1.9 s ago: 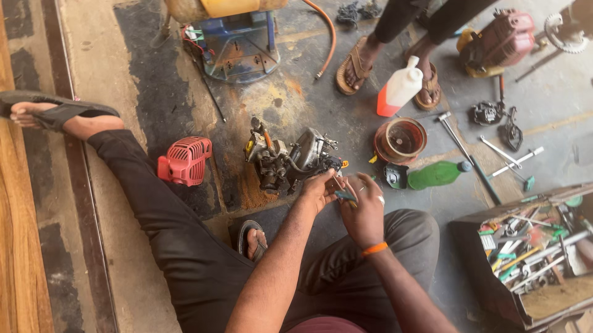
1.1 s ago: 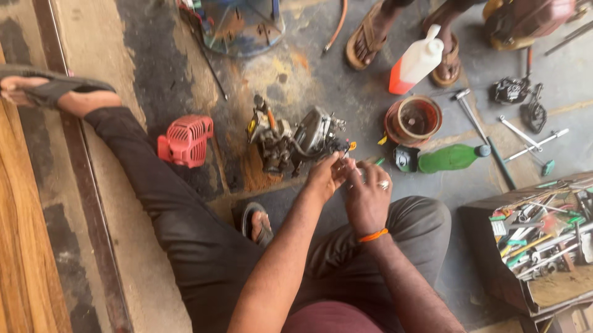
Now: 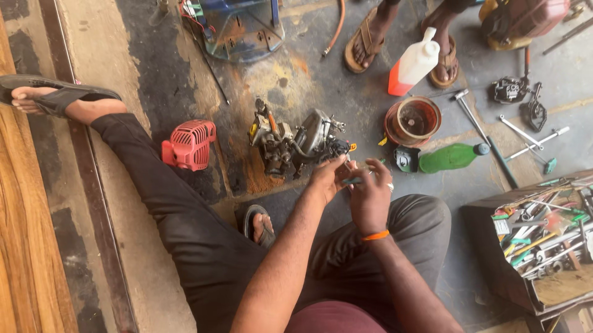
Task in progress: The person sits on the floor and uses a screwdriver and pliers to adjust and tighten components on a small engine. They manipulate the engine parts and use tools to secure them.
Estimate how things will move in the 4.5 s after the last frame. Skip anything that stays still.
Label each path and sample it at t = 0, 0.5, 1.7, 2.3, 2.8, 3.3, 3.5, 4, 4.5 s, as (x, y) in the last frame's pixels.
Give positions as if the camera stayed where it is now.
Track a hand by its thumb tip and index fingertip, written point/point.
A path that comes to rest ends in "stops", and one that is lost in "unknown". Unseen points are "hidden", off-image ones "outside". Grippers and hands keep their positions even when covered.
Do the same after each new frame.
right hand: (354, 186)/(358, 177) (372, 184)/(383, 166) (369, 189)/(372, 172) (360, 187)/(359, 181) (356, 187)/(351, 180) (353, 184)/(356, 180) (355, 186)/(364, 185) (356, 188)/(366, 176) (360, 185)/(359, 182)

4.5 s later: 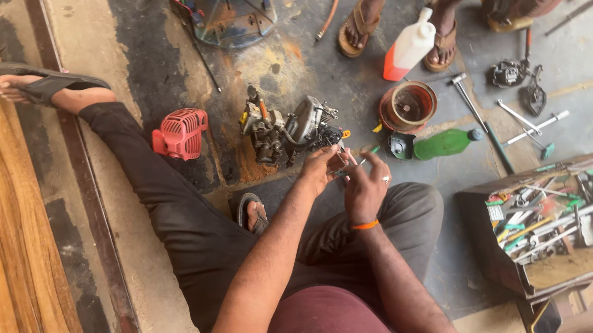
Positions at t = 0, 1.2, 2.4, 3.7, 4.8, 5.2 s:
left hand: (334, 147)/(337, 148) (331, 147)/(339, 148) (328, 149)/(337, 147) (328, 146)/(334, 154) (344, 147)/(351, 148) (348, 145)/(349, 152)
right hand: (354, 173)/(353, 170) (356, 176)/(352, 168) (341, 182)/(352, 169) (347, 164)/(338, 163) (363, 177)/(368, 165) (380, 171)/(387, 165)

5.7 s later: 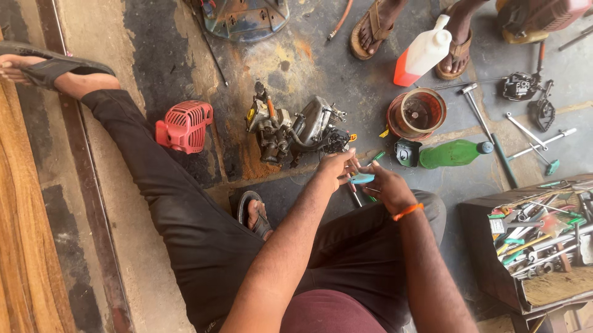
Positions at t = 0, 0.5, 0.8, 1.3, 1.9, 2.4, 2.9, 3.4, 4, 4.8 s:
left hand: (356, 147)/(356, 156) (353, 145)/(359, 154) (353, 145)/(357, 151) (349, 144)/(356, 151) (347, 148)/(356, 152) (346, 147)/(356, 158) (346, 148)/(358, 154) (350, 146)/(356, 157) (347, 150)/(354, 156) (340, 151)/(346, 155)
right hand: (374, 164)/(360, 169) (358, 156)/(351, 158) (363, 155)/(354, 160) (358, 157)/(349, 164) (360, 157)/(352, 157) (355, 159)/(349, 159) (356, 158)/(350, 158) (355, 153)/(349, 161) (356, 159)/(350, 163) (347, 156)/(344, 159)

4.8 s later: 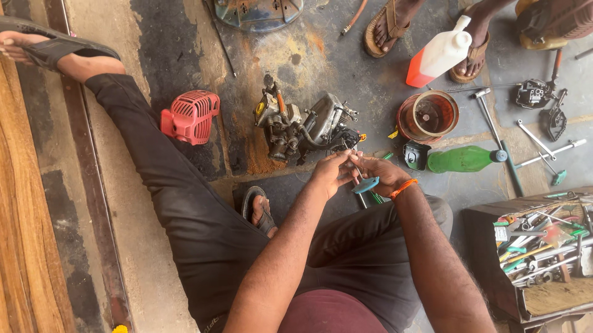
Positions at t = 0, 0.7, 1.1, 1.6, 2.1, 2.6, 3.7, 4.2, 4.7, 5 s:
teal T-handle screwdriver: (361, 179) (362, 173) (363, 171) (368, 167) (366, 170) (361, 173) (356, 184) (331, 236) (357, 181) (360, 181)
black carburetor with red primer bulb: (347, 139) (346, 138) (346, 138) (346, 138) (346, 139) (345, 139) (345, 147) (316, 187) (253, 212) (231, 198)
left hand: (347, 150)/(353, 154) (351, 142)/(354, 150) (347, 144)/(359, 146) (351, 140)/(358, 147) (351, 144)/(354, 151) (354, 144)/(358, 155) (337, 131)/(350, 139) (309, 181)/(313, 182) (244, 204)/(251, 188) (219, 190)/(230, 181)
right hand: (355, 156)/(351, 158) (354, 154)/(350, 163) (359, 155)/(353, 157) (363, 154)/(356, 158) (357, 153)/(351, 158) (351, 156)/(350, 164) (352, 167)/(351, 169) (330, 235)/(335, 236) (349, 175)/(350, 180) (354, 170)/(359, 171)

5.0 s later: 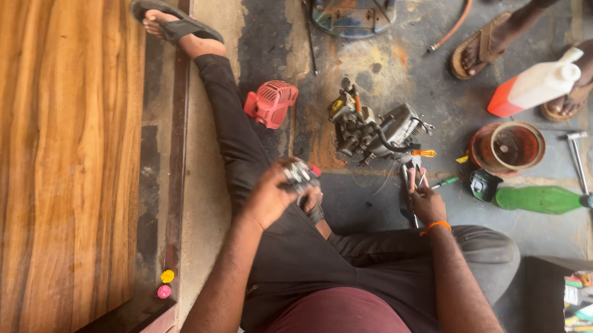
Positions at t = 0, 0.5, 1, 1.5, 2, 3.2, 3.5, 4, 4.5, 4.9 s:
teal T-handle screwdriver: (414, 199) (406, 196) (401, 202) (395, 208) stops
black carburetor with red primer bulb: (299, 177) (180, 180) (164, 183) (160, 180) stops
small metal engine with pump: (375, 128) (375, 128) (375, 128) (375, 128) (361, 133) (355, 138) (361, 126) (361, 126) (354, 117) (347, 122)
left hand: (284, 171)/(295, 166) (163, 170)/(187, 174) (146, 192)/(157, 196) (334, 119)/(311, 102) (348, 144)/(316, 118) (342, 195)/(337, 144) (338, 182)/(336, 132) (348, 161)/(338, 117) (356, 155)/(363, 123) (342, 162)/(346, 133)
right hand: (408, 188)/(413, 190) (401, 188)/(403, 191) (402, 199)/(402, 196) (396, 185)/(399, 192) (398, 180)/(400, 180) (369, 212)/(375, 208) (361, 268)/(366, 241) (396, 281)/(395, 252) outside/(364, 310) (354, 290)/(361, 253)

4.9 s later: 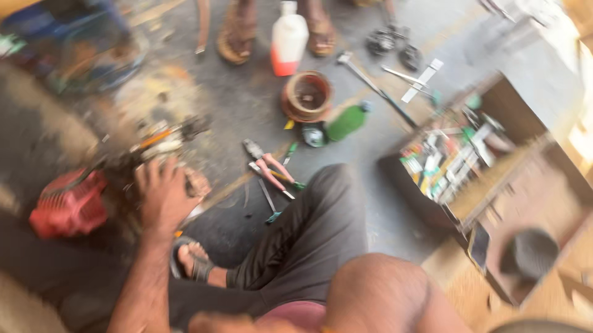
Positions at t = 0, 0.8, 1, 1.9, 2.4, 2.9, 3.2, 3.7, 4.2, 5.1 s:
teal T-handle screwdriver: (269, 203) (269, 203) (269, 203) (269, 203) (269, 203) (269, 203) (269, 203) (261, 184) (252, 162) (241, 169)
left hand: (199, 199)/(181, 173) (181, 201)/(167, 168) (180, 201)/(166, 166) (23, 184)/outside outside/(37, 313) outside (58, 237)/(39, 216) (207, 203)/(193, 160) (207, 202)/(187, 169) (210, 202)/(189, 170)
right hand: outside/(192, 327) (386, 157)/(368, 147) (507, 75)/(475, 78) (252, 259)/(264, 229) (276, 245)/(286, 221) (279, 207)/(290, 197) (274, 202)/(280, 197) (264, 193)/(260, 179) (260, 156)/(260, 163) (252, 155)/(251, 166)

